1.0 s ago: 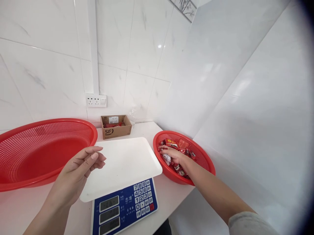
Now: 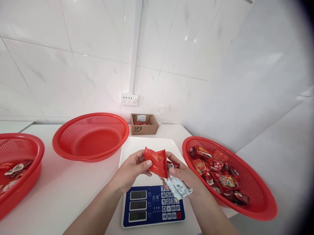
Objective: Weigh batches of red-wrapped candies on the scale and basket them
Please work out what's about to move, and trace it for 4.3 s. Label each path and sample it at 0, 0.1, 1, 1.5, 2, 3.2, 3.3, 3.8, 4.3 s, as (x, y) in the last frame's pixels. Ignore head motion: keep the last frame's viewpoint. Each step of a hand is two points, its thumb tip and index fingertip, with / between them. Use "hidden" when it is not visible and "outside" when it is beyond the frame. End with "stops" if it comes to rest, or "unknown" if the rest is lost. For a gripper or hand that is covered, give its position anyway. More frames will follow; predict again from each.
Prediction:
square red snack packet with gold print: (156, 161) (151, 157) (153, 163) (159, 156) (153, 160) (153, 157) (154, 157) (154, 148) (158, 149)
silver-white candy packet: (178, 187) (172, 184) (174, 180) (178, 174) (178, 186) (173, 170) (175, 174) (169, 175) (161, 175)
small dark red candy with face print: (172, 165) (170, 164) (179, 168) (187, 173) hidden (176, 159) (176, 159) hidden hidden
left hand: (153, 161)/(155, 154) (150, 157)/(149, 154) (149, 158)/(149, 163) (139, 148)/(150, 155) (151, 159)/(142, 138) (150, 158)/(142, 139) (147, 156)/(141, 136) (145, 155)/(143, 140) (172, 191)/(171, 161)
right hand: (169, 169)/(160, 156) (164, 166)/(158, 154) (164, 162)/(160, 166) (174, 164)/(168, 164) (170, 167)/(163, 161) (167, 154)/(166, 155) (167, 154)/(164, 151) (156, 154)/(152, 151) (170, 173)/(163, 160)

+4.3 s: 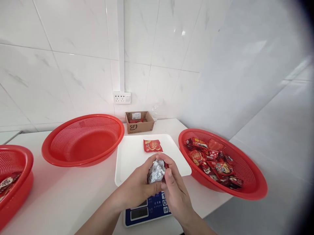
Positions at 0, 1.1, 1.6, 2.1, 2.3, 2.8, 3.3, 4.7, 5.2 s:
silver-white candy packet: (156, 172) (140, 154) stops
small dark red candy with face print: hidden (170, 166) (162, 170) (159, 172) (157, 171) (158, 167) (148, 161) (148, 165) (148, 165)
left hand: (169, 186)/(166, 156) (138, 157)/(140, 149) (152, 174)/(162, 168) (161, 176)/(157, 181) (158, 174)/(154, 179) (148, 158)/(147, 164) (140, 153)/(140, 152) (139, 152)/(137, 152) (140, 153)/(139, 153)
right hand: (166, 168)/(158, 157) (167, 161)/(169, 151) (161, 169)/(159, 160) (163, 167)/(164, 177) (163, 167)/(162, 175) (163, 162)/(161, 162) (156, 164)/(153, 168) (199, 168)/(196, 165) unknown

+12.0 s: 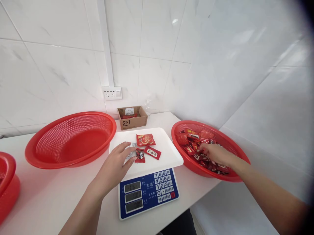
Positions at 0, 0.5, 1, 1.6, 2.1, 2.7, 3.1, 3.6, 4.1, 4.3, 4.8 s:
long pink candy packet: hidden (171, 149) (151, 155) (149, 159) (148, 169) (145, 172) (146, 169) (142, 176) (143, 176) (141, 179) (142, 182)
left hand: (135, 156)/(137, 149) (146, 159)/(147, 146) (134, 150)/(134, 151) (131, 148)/(132, 145) (135, 152)/(134, 157) (131, 151)/(130, 166) (143, 164)/(146, 181) (131, 154)/(132, 167) (132, 153)/(135, 164) (132, 153)/(137, 163) (131, 156)/(139, 153)
right hand: (210, 155)/(200, 152) (187, 147)/(184, 144) (162, 156)/(157, 155) (172, 157)/(163, 149) (151, 177)/(154, 184) (145, 184)/(147, 189) (145, 181)/(146, 187) (142, 188)/(143, 194) (142, 188)/(145, 195) (144, 194)/(140, 198) (149, 187)/(139, 194)

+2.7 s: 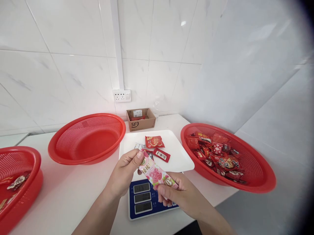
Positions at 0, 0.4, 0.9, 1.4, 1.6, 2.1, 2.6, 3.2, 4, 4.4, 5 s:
long pink candy packet: (156, 174) (156, 170) (153, 177) (154, 177) (152, 179) (154, 183) (156, 170) (155, 180) (153, 179) (153, 174) (180, 150)
left hand: (142, 152)/(141, 166) (154, 165)/(157, 182) (143, 155)/(143, 168) (144, 153)/(146, 165) (144, 154)/(148, 163) (143, 156)/(150, 154) (158, 174)/(164, 168) (148, 168)/(159, 157) (140, 152)/(151, 153) (142, 150)/(146, 160) (138, 148)/(137, 142)
right hand: (156, 185)/(157, 190) (157, 182)/(156, 188) (154, 188)/(153, 195) (153, 188)/(155, 196) (156, 195)/(151, 199) (161, 188)/(150, 194) (157, 177)/(156, 188) (159, 184)/(161, 198) (155, 182)/(161, 195) (154, 179)/(166, 191) (187, 154)/(179, 147)

